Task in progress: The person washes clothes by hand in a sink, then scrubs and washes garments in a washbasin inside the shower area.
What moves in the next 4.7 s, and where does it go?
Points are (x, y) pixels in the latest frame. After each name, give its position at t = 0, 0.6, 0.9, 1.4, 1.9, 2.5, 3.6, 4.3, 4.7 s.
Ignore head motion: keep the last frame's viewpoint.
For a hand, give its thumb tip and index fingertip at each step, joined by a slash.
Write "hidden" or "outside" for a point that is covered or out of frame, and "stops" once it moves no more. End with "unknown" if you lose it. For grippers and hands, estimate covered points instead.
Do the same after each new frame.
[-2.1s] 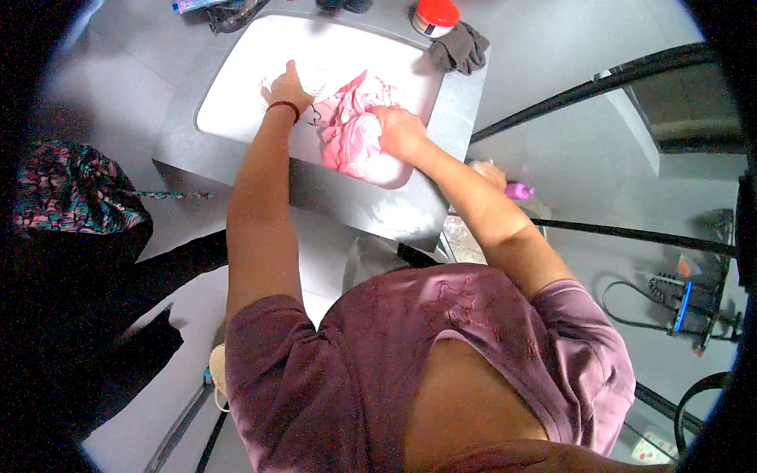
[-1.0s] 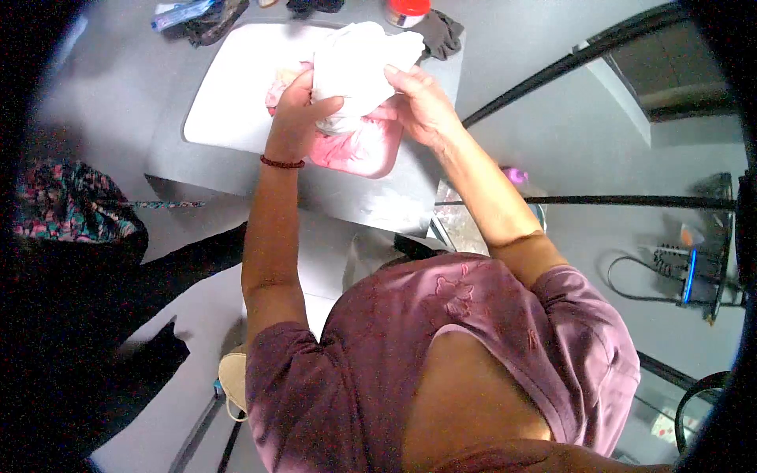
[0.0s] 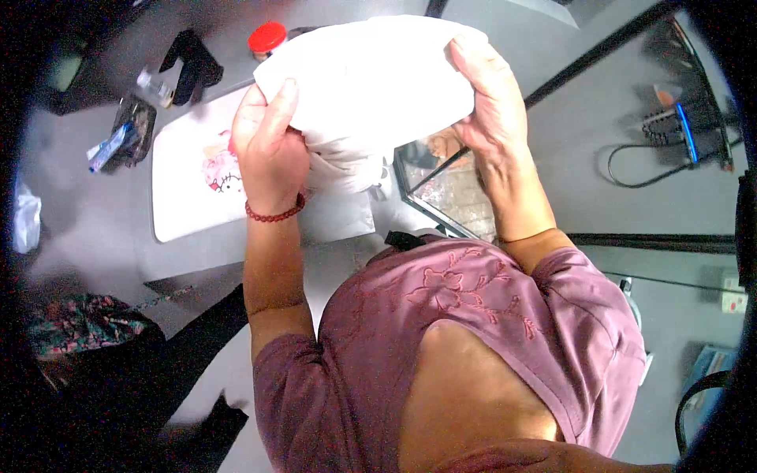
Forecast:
white garment: (367, 95) (610, 139) (628, 169) (638, 187) (629, 167) (629, 158) (630, 132) (656, 150) (645, 149)
left hand: (300, 96)/(304, 62) (496, 79)/(496, 57) (561, 119)/(560, 104) (596, 104)/(595, 107) (598, 82)/(594, 87) (594, 87)/(590, 90) (617, 92)/(611, 96) (628, 108)/(628, 115) (639, 117)/(640, 120)
right hand: (465, 40)/(439, 30) (622, 115)/(614, 104) (640, 153)/(636, 148) (658, 191)/(655, 192) (637, 188)/(634, 186) (645, 155)/(640, 153) (624, 139)/(621, 131) (663, 138)/(659, 133) (648, 137)/(640, 128)

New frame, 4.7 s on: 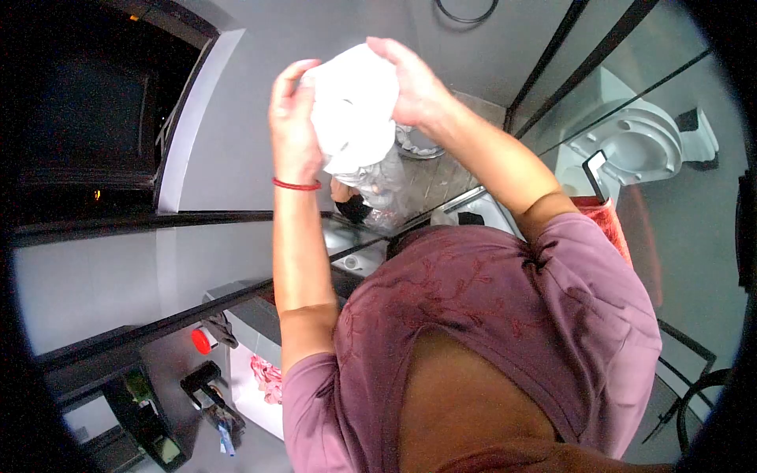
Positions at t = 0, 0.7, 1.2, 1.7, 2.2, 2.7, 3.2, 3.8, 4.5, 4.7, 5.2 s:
white garment: (355, 112) (362, 162) (370, 161) (376, 140) (420, 96) (421, 108) (421, 119) stops
left hand: (311, 75)/(321, 66) (310, 101)/(311, 112) (326, 101)/(332, 116) (364, 58)/(364, 65) (396, 43)/(390, 45) (377, 125)/(377, 124) (303, 321)/(299, 311) (290, 389)/(281, 385) (265, 389)/(265, 395) (266, 379)/(262, 388) (275, 394)/(267, 389)
right hand: (369, 36)/(345, 54) (326, 114)/(317, 128) (384, 135)/(380, 119) (395, 95)/(392, 96) (426, 53)/(427, 53) (367, 110)/(363, 115) (288, 314)/(284, 317) (293, 386)/(274, 390) (273, 373)/(257, 362) (273, 373)/(259, 361) (273, 387)/(263, 379)

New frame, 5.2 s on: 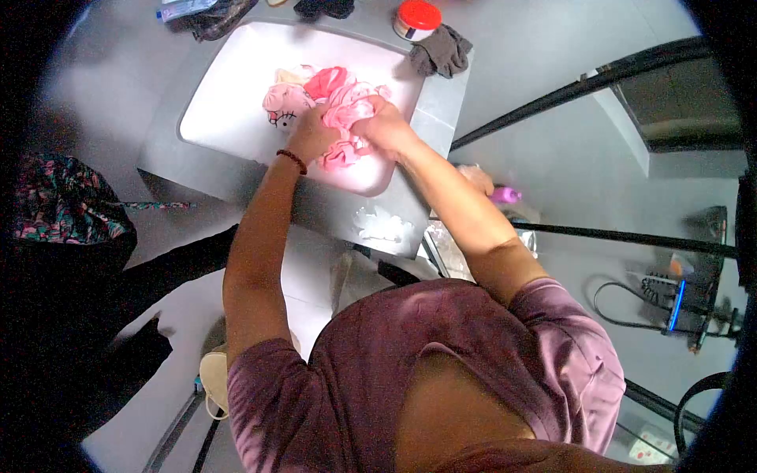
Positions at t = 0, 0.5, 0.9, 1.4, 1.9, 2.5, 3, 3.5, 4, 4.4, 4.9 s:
plain pink garment: (348, 121) (432, 110) (489, 273) (509, 277) (463, 273) (467, 222) (461, 203) (455, 206) stops
bunch of pink Hello Kitty clothes: (299, 95) (299, 95) (299, 95) (299, 95) (299, 95) (299, 95) (299, 95) (299, 95) (299, 95) (299, 95) (314, 99)
left hand: (341, 130)/(337, 111) (438, 138)/(450, 90) (640, 339)/(651, 320) (564, 293)/(573, 293) (512, 274)/(516, 271) (514, 227)/(514, 220) (499, 205)/(494, 200) (511, 265)/(511, 264) (511, 240)/(507, 235) (371, 159)/(362, 151) (336, 104)/(333, 98)
right hand: (354, 127)/(354, 106) (565, 117)/(543, 101) (527, 237)/(532, 197) (550, 291)/(551, 280) (511, 288)/(510, 281) (511, 232)/(516, 227) (497, 209)/(496, 205) (513, 260)/(512, 258) (516, 241)/(513, 232) (395, 167)/(392, 158) (345, 119)/(348, 106)

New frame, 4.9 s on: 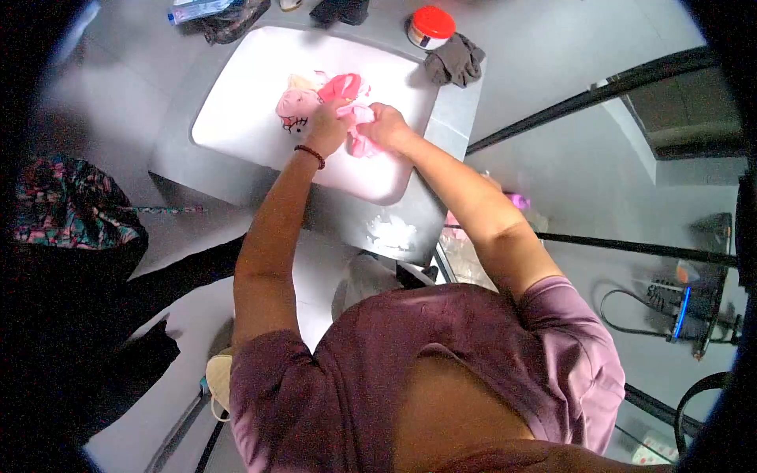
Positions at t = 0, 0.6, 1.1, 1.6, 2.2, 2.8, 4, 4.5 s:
bunch of pink Hello Kitty clothes: (329, 106) (330, 102) (336, 109) (337, 116) (346, 138) (380, 133) (477, 258) (460, 254)
left hand: (351, 112)/(348, 106) (335, 131)/(333, 129) (315, 103)/(304, 69) (327, 112)/(327, 102) (331, 137)/(320, 128) (373, 115)/(375, 102) (489, 239)/(490, 239) (489, 238)/(489, 241)
right hand: (360, 127)/(362, 114) (352, 128)/(351, 119) (352, 116)/(355, 95) (358, 117)/(352, 89) (360, 135)/(360, 121) (412, 130)/(405, 104) (501, 266)/(496, 241) (477, 264)/(475, 246)

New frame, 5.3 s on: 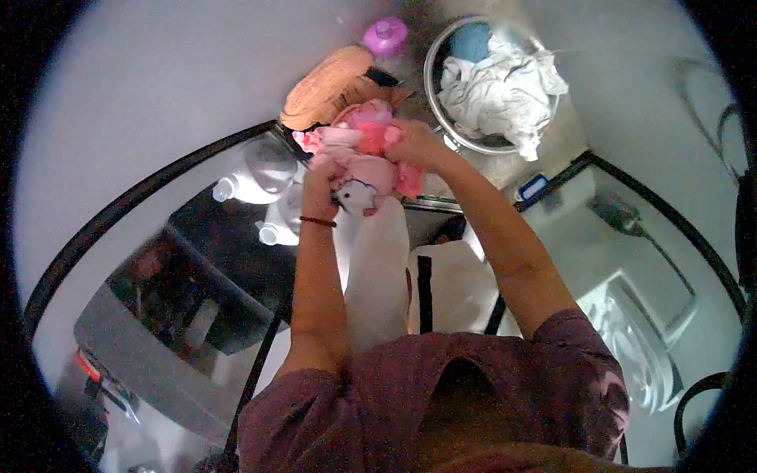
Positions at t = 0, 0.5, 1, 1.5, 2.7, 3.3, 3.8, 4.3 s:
bunch of pink Hello Kitty clothes: (361, 163) (343, 124) (345, 125) (344, 123) (358, 130) stops
left hand: (334, 163)/(341, 160) (329, 124)/(321, 123) (332, 125)/(316, 124) (337, 143)/(326, 132) (440, 309)/(446, 291) (501, 164)/(501, 156) (445, 148)/(444, 144) (461, 120)/(473, 106)
right hand: (387, 155)/(380, 127) (355, 124)/(347, 105) (365, 138)/(356, 118) (430, 151)/(428, 142) (455, 316)/(451, 309) (513, 168)/(507, 164) (501, 152)/(500, 144) (512, 114)/(532, 93)

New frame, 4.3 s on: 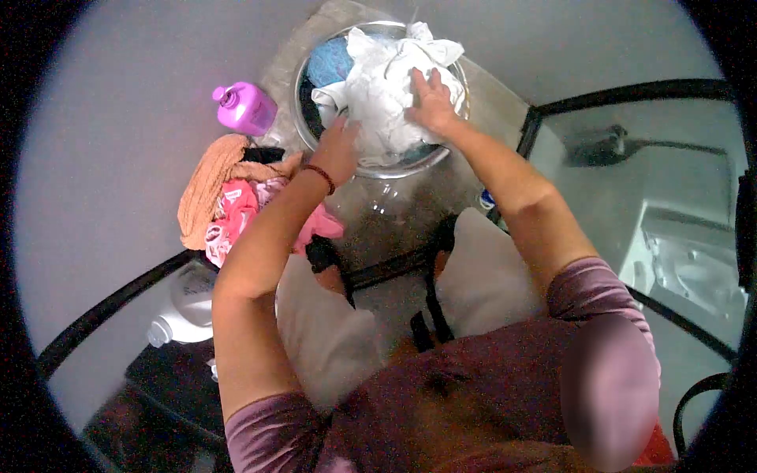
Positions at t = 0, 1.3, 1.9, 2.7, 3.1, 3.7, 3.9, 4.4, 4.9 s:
white garment: (388, 95) (387, 107) (393, 111) (386, 113) (383, 105) (374, 99) (368, 110) (387, 117) (373, 109)
left hand: (353, 147)/(358, 122) (357, 130)/(358, 114) (367, 123)/(362, 117) (342, 126)/(337, 106) (374, 159)/(374, 129) (377, 119)/(370, 108) (427, 118)/(421, 111) (354, 99)/(351, 83) (118, 221)/(54, 203)
right hand: (411, 107)/(418, 68) (404, 120)/(404, 89) (412, 116)/(414, 107) (435, 91)/(440, 70) (411, 157)/(395, 126) (392, 106)/(393, 118) (409, 90)/(389, 103) (401, 92)/(405, 81) (645, 211)/(630, 5)

